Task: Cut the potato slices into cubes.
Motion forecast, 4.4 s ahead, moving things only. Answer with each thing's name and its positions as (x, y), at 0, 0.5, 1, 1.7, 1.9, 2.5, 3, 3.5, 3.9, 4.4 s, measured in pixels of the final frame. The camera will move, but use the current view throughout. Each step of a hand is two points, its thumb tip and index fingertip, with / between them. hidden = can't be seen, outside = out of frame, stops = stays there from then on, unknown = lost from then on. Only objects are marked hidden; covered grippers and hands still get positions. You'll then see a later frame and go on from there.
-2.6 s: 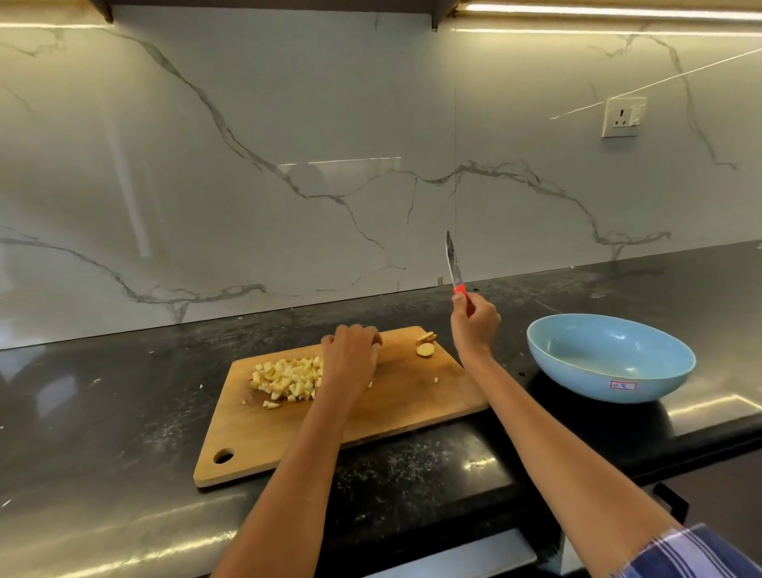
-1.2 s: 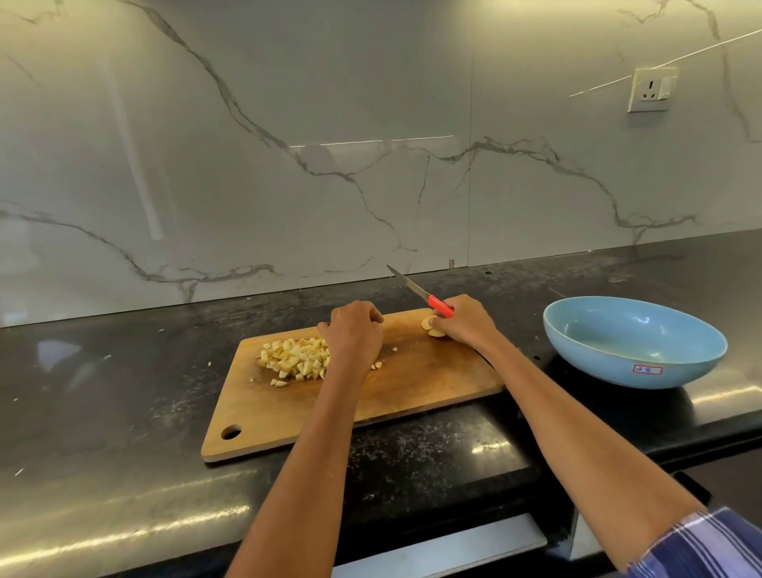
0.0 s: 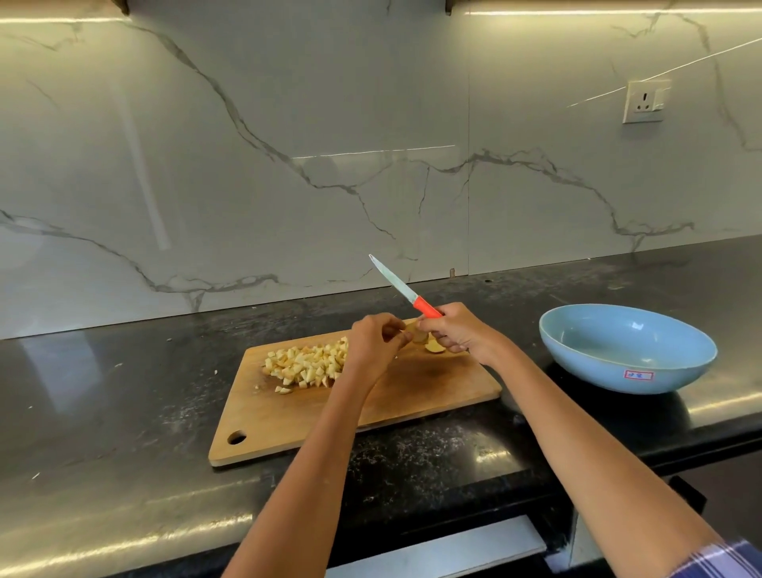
red-handled knife: (408, 293) (420, 296) (422, 296) (435, 375) (435, 376) (429, 378) (453, 397) (431, 381) (426, 379) (456, 404)
round potato slice: (413, 330) (408, 321) (417, 375) stops
left hand: (410, 333)/(404, 324) (401, 318)/(402, 321) (419, 360)/(415, 359) (426, 379)/(405, 341) (426, 377)/(404, 340) (423, 379)/(425, 356) (426, 377)/(427, 367) (413, 377)/(410, 338) (414, 376)/(416, 343) (414, 375)/(420, 368)
right hand: (414, 324)/(418, 326) (420, 315)/(428, 324) (431, 311)/(424, 328) (463, 392)/(457, 396) (461, 394)/(452, 393) (446, 403)/(440, 396) (487, 412)/(483, 413) (458, 399)/(447, 395) (446, 401)/(440, 394) (495, 416)/(493, 424)

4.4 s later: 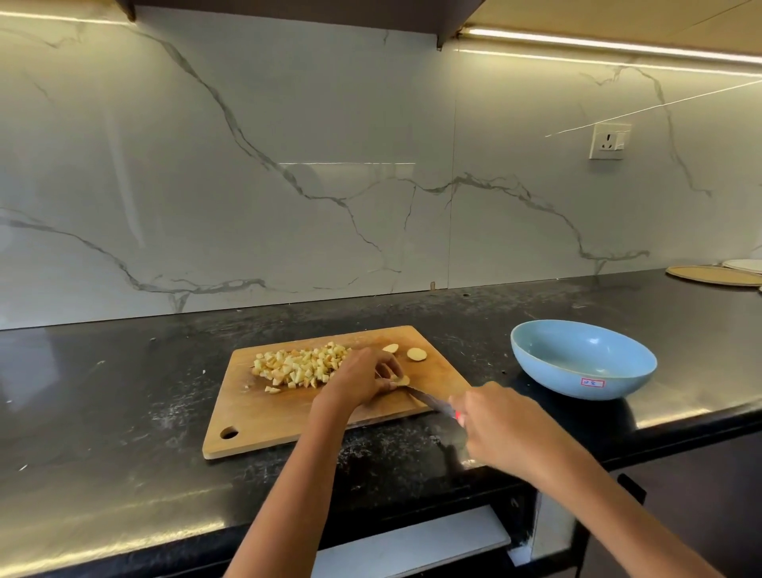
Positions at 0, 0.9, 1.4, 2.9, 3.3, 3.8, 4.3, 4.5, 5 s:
red-handled knife: (436, 404) (401, 379) (417, 394) (418, 385) (418, 388) (410, 379) (410, 389) (423, 384) (406, 385)
left hand: (397, 379)/(402, 373) (390, 377)/(391, 353) (387, 377)/(411, 362) (402, 378)/(402, 372) (403, 379)/(402, 372) (396, 378)/(396, 370) (395, 379)/(394, 374) (399, 381)/(397, 376) (391, 376)/(391, 373)
right hand: (469, 415)/(468, 423) (418, 406)/(415, 400) (436, 417)/(434, 415) (435, 405)/(430, 402) (436, 417)/(429, 399) (433, 404)/(427, 401) (425, 419)/(416, 402) (434, 412)/(428, 394) (423, 410)/(416, 403)

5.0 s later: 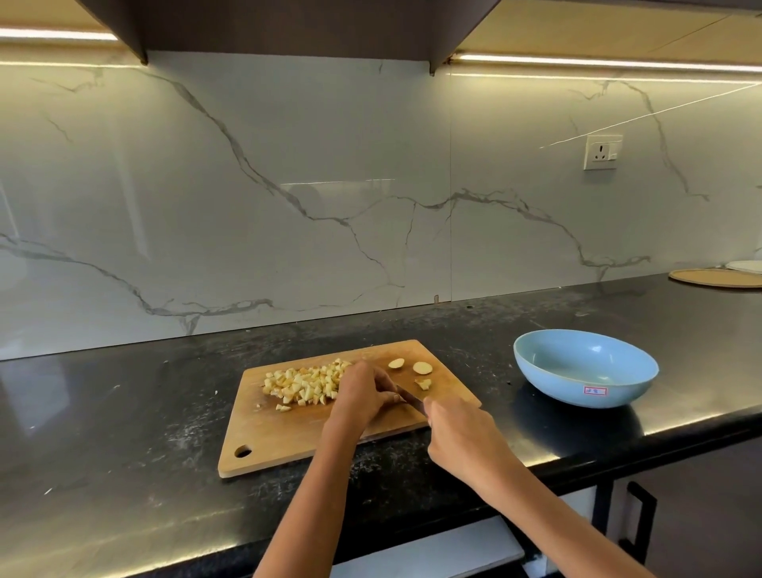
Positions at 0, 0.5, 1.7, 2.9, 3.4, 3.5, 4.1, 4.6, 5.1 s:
red-handled knife: (412, 399) (413, 402) (422, 383) (437, 309) stops
round potato slice: (399, 397) (400, 398) (407, 392) (372, 378) (368, 376) (374, 378) hidden hidden hidden
left hand: (398, 391)/(397, 388) (398, 394)/(396, 390) (340, 355)/(351, 330) (356, 359)/(366, 352) (342, 358)/(362, 351) (366, 353)/(375, 352) (408, 360)/(402, 346) (344, 366)/(362, 365) (401, 360)/(392, 349)
right hand: (430, 423)/(423, 417) (434, 426)/(424, 412) (451, 400)/(428, 358) (441, 319)/(440, 309) (441, 319)/(439, 311) (442, 319)/(439, 312) (442, 317)/(440, 310) (445, 317)/(437, 317) (444, 316)/(440, 311)

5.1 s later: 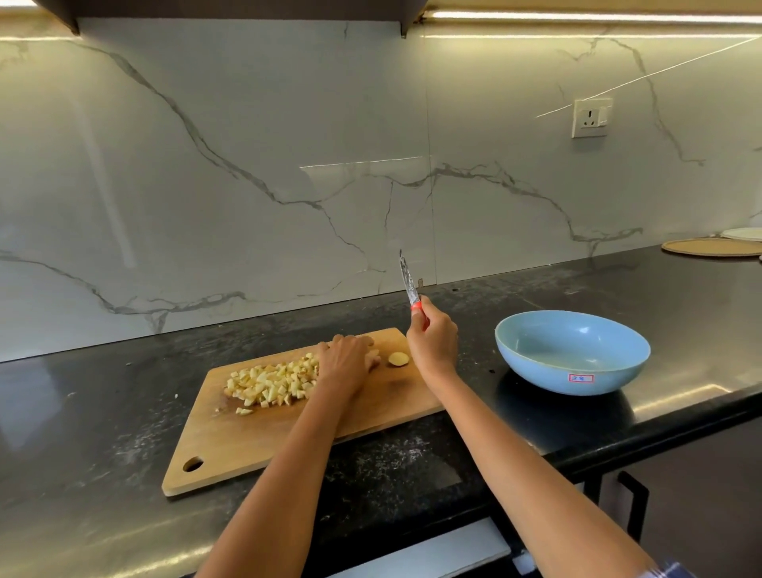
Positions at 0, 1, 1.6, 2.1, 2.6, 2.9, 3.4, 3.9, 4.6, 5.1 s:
red-handled knife: (412, 292) (404, 360) (398, 367) (397, 366) (392, 376) (394, 382) (386, 381) (393, 389) (403, 387) (385, 385)
small oval potato slice: (373, 355) (367, 382) (375, 384) (372, 383) (379, 383) (381, 384) (381, 384) (380, 384) (388, 383) (382, 383)
left hand: (376, 351)/(368, 339) (380, 381)/(375, 354) (387, 381)/(378, 365) (388, 371)/(373, 361) (386, 382)/(383, 373) (385, 381)/(383, 373) (382, 381)/(383, 379) (382, 380)/(384, 373) stops
right hand: (419, 302)/(416, 296) (420, 374)/(412, 362) (414, 376)/(407, 355) (415, 376)/(408, 361) (406, 389)/(400, 376) (408, 398)/(404, 388) (401, 398)/(396, 391) (407, 414)/(402, 400) (415, 414)/(410, 396) (405, 411)/(398, 396)

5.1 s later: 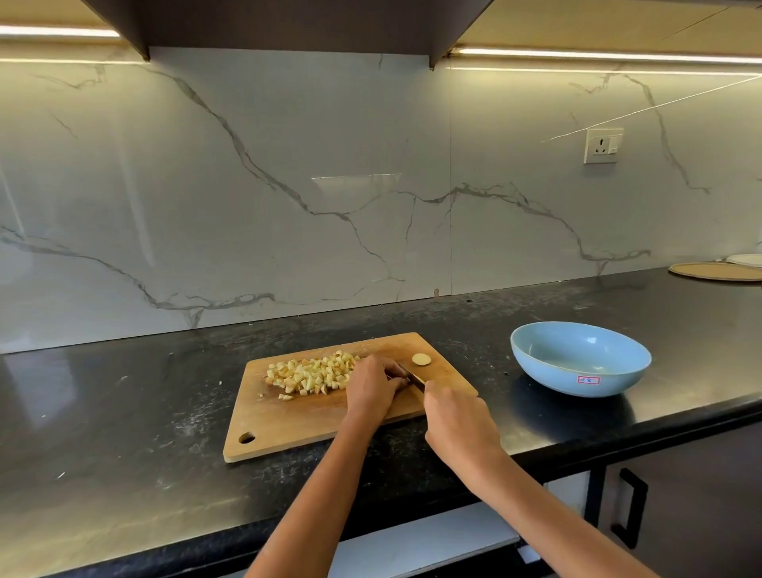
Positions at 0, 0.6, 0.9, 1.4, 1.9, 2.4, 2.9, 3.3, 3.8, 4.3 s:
red-handled knife: (414, 379) (412, 380) (414, 381) (414, 382) (444, 380) (444, 374) (431, 384) (438, 374) (429, 375) (435, 374)
left hand: (402, 376)/(406, 374) (402, 375)/(405, 373) (405, 366)/(406, 364) (405, 364)/(412, 364) (406, 372)/(411, 370) (423, 371)/(424, 363) (426, 378)/(419, 368) (417, 375)/(407, 361) (407, 371)/(413, 360) (423, 372)/(422, 364)
right hand: (432, 401)/(425, 389) (424, 398)/(417, 391) (428, 399)/(421, 390) (433, 403)/(426, 395) (461, 391)/(458, 387) (457, 388)/(456, 381) (444, 396)/(441, 396) (450, 391)/(447, 387) (438, 395)/(432, 392) (440, 395)/(439, 386)

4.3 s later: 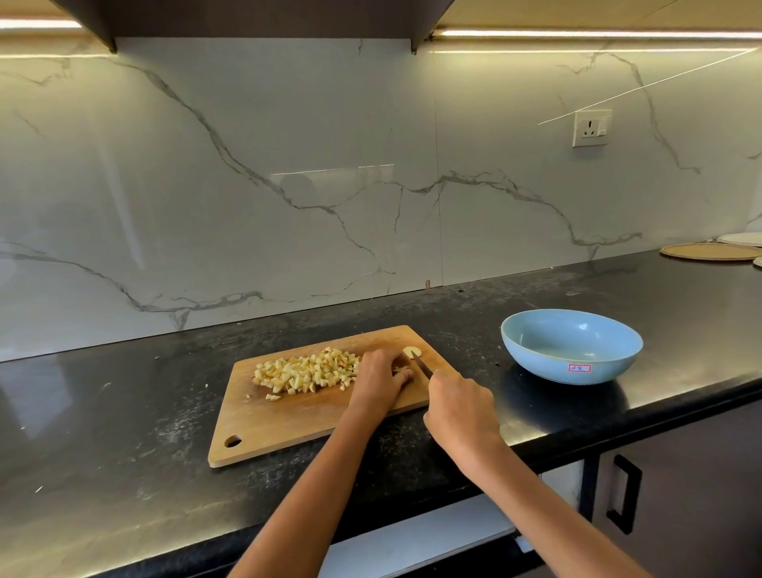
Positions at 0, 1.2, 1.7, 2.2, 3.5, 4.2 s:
red-handled knife: (424, 368) (407, 373) (411, 376) (413, 373) (412, 367) (422, 374)

